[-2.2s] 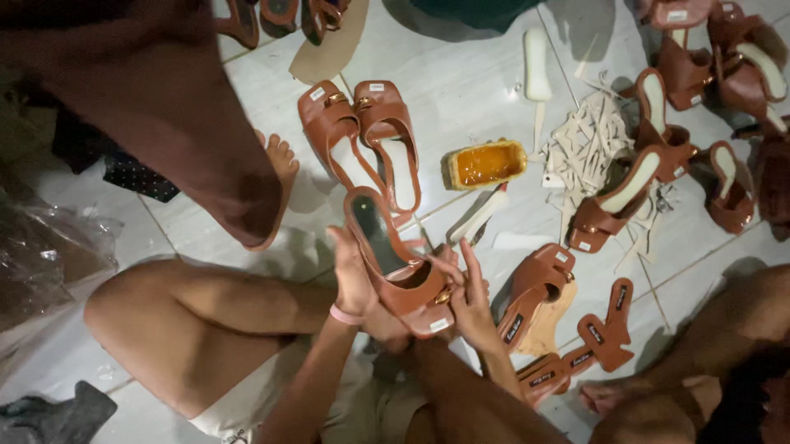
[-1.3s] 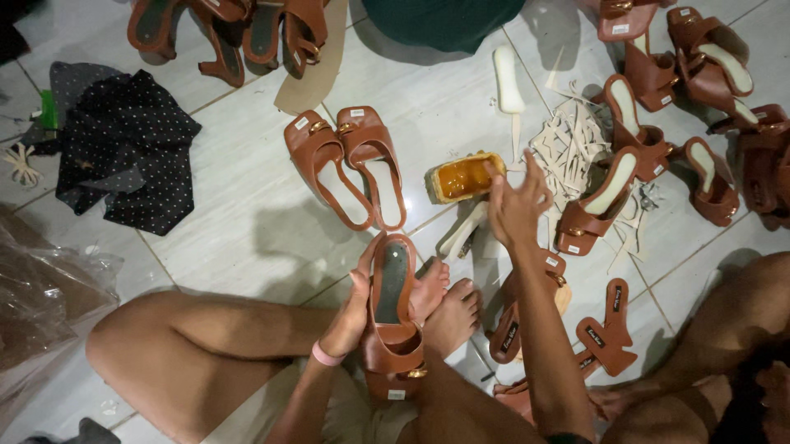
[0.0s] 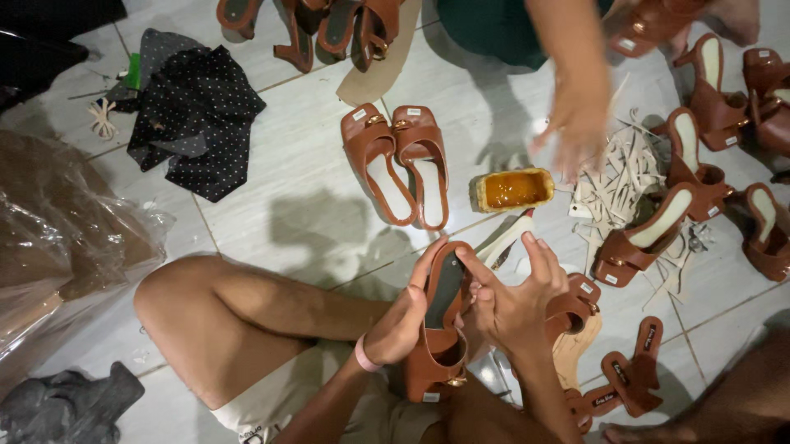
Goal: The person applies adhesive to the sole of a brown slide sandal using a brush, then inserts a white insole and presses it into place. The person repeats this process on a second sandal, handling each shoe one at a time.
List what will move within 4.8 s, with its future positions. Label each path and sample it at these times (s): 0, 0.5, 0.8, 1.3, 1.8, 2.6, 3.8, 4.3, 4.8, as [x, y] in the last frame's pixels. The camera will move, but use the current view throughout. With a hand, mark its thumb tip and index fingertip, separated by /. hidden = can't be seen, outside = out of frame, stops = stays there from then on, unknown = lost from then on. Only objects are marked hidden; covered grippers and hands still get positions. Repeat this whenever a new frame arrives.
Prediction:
left hand: [411, 288]/[445, 242] [416, 284]/[441, 238] [413, 285]/[439, 237] [411, 288]/[438, 234] [424, 297]/[441, 239] [419, 294]/[445, 240] [408, 299]/[438, 243] [398, 303]/[430, 243] [396, 277]/[413, 250]
right hand: [486, 283]/[469, 250] [483, 281]/[467, 249] [490, 298]/[474, 262] [493, 298]/[475, 264] [480, 285]/[467, 250] [480, 291]/[459, 260] [487, 299]/[473, 271] [461, 295]/[443, 268] [562, 219]/[542, 200]

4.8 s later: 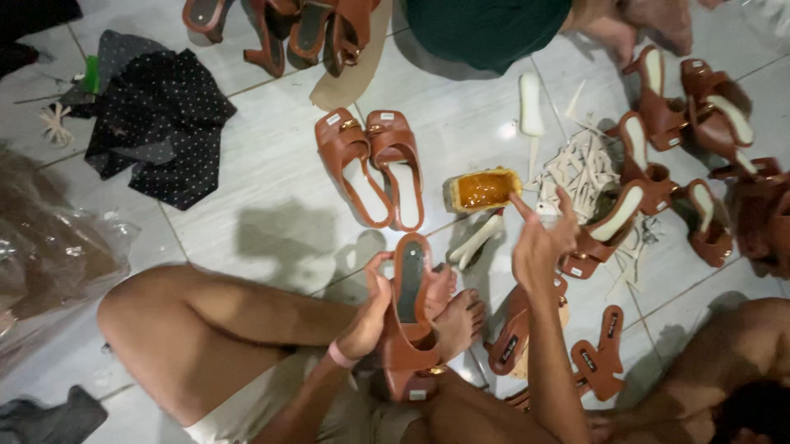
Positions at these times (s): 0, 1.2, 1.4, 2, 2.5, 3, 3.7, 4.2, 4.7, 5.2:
brown heeled slide sandal with dark unlined footbed: [411, 317] [424, 323] [420, 332] [416, 329] [414, 325] [421, 326] [419, 318] [422, 314] stops
left hand: [379, 275]/[394, 249] [420, 309]/[420, 258] [419, 321]/[421, 265] [419, 318]/[420, 261] [405, 307]/[414, 259] [411, 309]/[426, 263] [400, 295]/[423, 253] [400, 288]/[425, 250] [396, 284]/[424, 246] [393, 275]/[425, 242]
right hand: [531, 214]/[513, 197] [613, 245]/[610, 202] [495, 303]/[457, 267] [463, 305]/[436, 277] [453, 312]/[428, 284] [488, 270]/[462, 241] [457, 313]/[430, 284] [467, 291]/[439, 269] [467, 289]/[443, 263] [463, 277]/[442, 253]

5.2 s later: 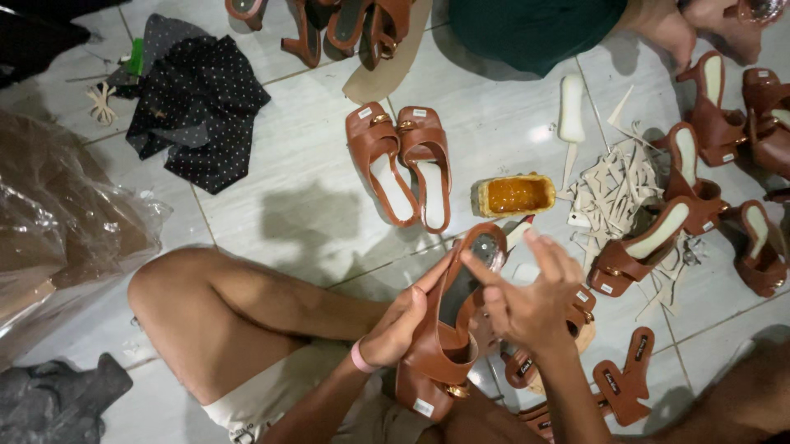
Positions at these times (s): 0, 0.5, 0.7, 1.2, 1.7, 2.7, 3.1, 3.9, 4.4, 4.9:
brown heeled slide sandal with dark unlined footbed: [448, 322] [442, 313] [442, 315] [451, 313] [456, 312] [455, 312] [452, 317] [406, 245] [410, 259] [421, 269]
left hand: [420, 283]/[455, 250] [411, 276]/[448, 241] [407, 280]/[452, 248] [420, 294]/[454, 251] [425, 296]/[459, 253] [422, 293]/[457, 254] [416, 287]/[461, 258] [337, 242]/[385, 200] [346, 233]/[404, 207] [367, 243]/[428, 227]
right hand: [493, 290]/[472, 262] [466, 313]/[450, 290] [521, 295]/[493, 267] [527, 278]/[509, 246] [525, 272]/[512, 238] [543, 290]/[522, 258] [573, 280]/[539, 241] [543, 262]/[526, 231] [506, 233]/[495, 216] [513, 200]/[508, 194]

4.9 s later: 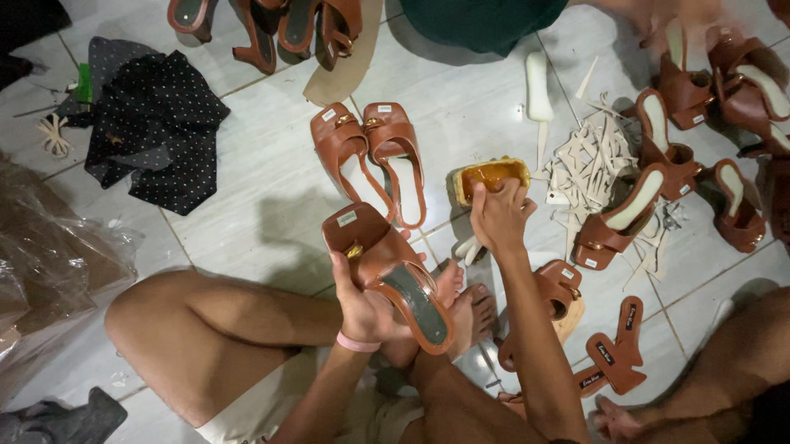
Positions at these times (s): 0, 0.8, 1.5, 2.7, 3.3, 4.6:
brown heeled slide sandal with dark unlined footbed: [388, 274] [382, 259] [383, 270] [378, 262] [361, 255] [376, 256]
left hand: [328, 254]/[391, 229] [324, 239]/[382, 209] [335, 256]/[384, 226] [332, 245]/[368, 216] [297, 249]/[357, 203] [317, 243]/[371, 206]
right hand: [479, 190]/[475, 184] [617, 239]/[592, 218] [427, 286]/[410, 264] [421, 287]/[406, 260] [460, 319]/[442, 294] [570, 191]/[578, 180]

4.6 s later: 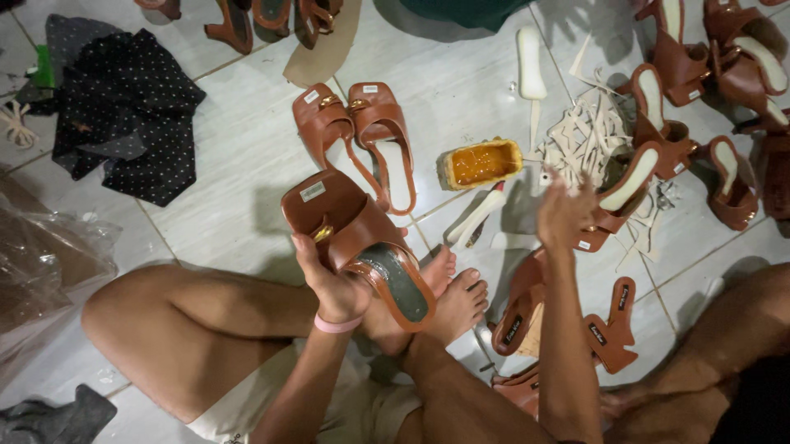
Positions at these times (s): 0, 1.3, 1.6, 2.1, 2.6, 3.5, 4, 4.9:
brown heeled slide sandal with dark unlined footbed: [358, 248] [341, 254] [337, 257] [352, 262] [345, 262] [342, 258] [353, 253] [362, 258]
left hand: [292, 236]/[352, 194] [286, 245]/[327, 202] [279, 247]/[315, 202] [298, 250]/[346, 212] [294, 250]/[331, 207] [291, 238]/[311, 206] [304, 250]/[320, 214] [304, 258]/[342, 220]
right hand: [564, 172]/[571, 161] [422, 309]/[401, 277] [410, 304]/[391, 269] [397, 280]/[383, 255] [404, 288]/[399, 266] [388, 290]/[372, 259] [377, 299]/[361, 266] [532, 175]/[520, 159]

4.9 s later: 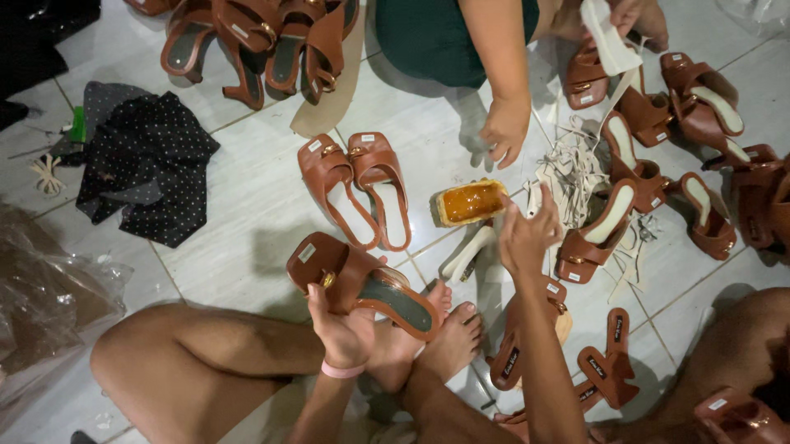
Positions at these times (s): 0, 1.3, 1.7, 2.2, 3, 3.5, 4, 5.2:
brown heeled slide sandal with dark unlined footbed: [362, 285] [340, 280] [338, 279] [345, 280] [349, 279] [350, 283] [359, 279] [359, 284]
left hand: [310, 286]/[343, 252] [295, 308]/[317, 246] [294, 305]/[323, 243] [302, 306]/[330, 244] [301, 307]/[330, 245] [313, 304]/[344, 247] [328, 297]/[355, 248] [330, 298]/[381, 284]
right hand: [512, 210]/[501, 197] [390, 312]/[366, 292] [387, 317]/[362, 298] [389, 310]/[369, 293] [396, 310]/[377, 292] [391, 318]/[372, 298] [393, 317]/[379, 304] [528, 217]/[520, 211]

